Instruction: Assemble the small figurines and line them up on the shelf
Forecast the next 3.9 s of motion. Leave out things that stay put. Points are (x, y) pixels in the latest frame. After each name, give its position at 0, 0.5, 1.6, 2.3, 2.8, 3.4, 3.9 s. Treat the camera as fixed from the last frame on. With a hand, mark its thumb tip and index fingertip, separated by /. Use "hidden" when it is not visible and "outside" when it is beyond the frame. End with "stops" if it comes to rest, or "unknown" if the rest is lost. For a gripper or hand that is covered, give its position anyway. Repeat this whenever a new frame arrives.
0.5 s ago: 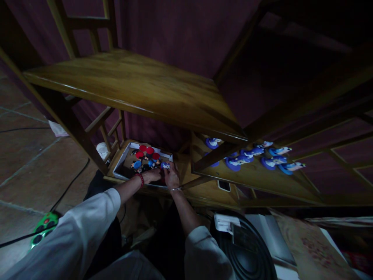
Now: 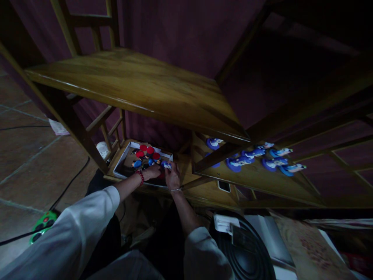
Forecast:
left hand: (160, 175)/(162, 176) (158, 168)/(160, 169) (139, 180)/(139, 184) (136, 170)/(140, 168) (136, 165)/(140, 162) (144, 172)/(148, 166) (151, 178)/(153, 176)
right hand: (167, 168)/(166, 163) (166, 171)/(162, 166) stops

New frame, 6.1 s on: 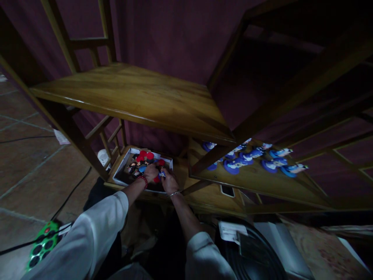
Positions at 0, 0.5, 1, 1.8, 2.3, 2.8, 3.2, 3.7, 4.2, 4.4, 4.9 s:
white and purple figurine: (161, 174) (162, 175) (162, 175) (161, 175) (160, 176) (159, 179) (162, 180) (162, 181) (163, 184) stops
right hand: (163, 177)/(159, 171) (163, 177)/(159, 171) (163, 178)/(160, 170) (160, 179)/(157, 172) (157, 178)/(157, 172) (157, 182)/(157, 174) (161, 183)/(160, 174) (163, 184)/(163, 176) (164, 186)/(162, 178) stops

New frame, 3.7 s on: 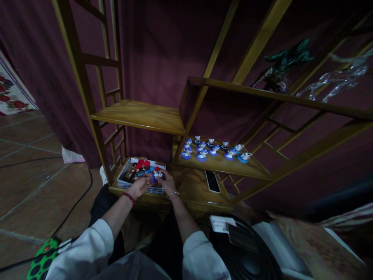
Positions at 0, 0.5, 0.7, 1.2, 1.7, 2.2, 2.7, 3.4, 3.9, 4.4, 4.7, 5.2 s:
left hand: (152, 177)/(151, 175) (152, 176)/(153, 174) (153, 176)/(154, 174) (153, 176)/(152, 176) (152, 176)/(152, 177) (151, 182)/(152, 179) (151, 184)/(151, 180) stops
right hand: (158, 178)/(158, 172) (158, 179)/(157, 174) (158, 178)/(157, 173) (158, 179)/(156, 174) (157, 180)/(155, 175) (156, 182)/(152, 175) (155, 182)/(150, 178) (155, 182)/(151, 177) (154, 181)/(152, 177) stops

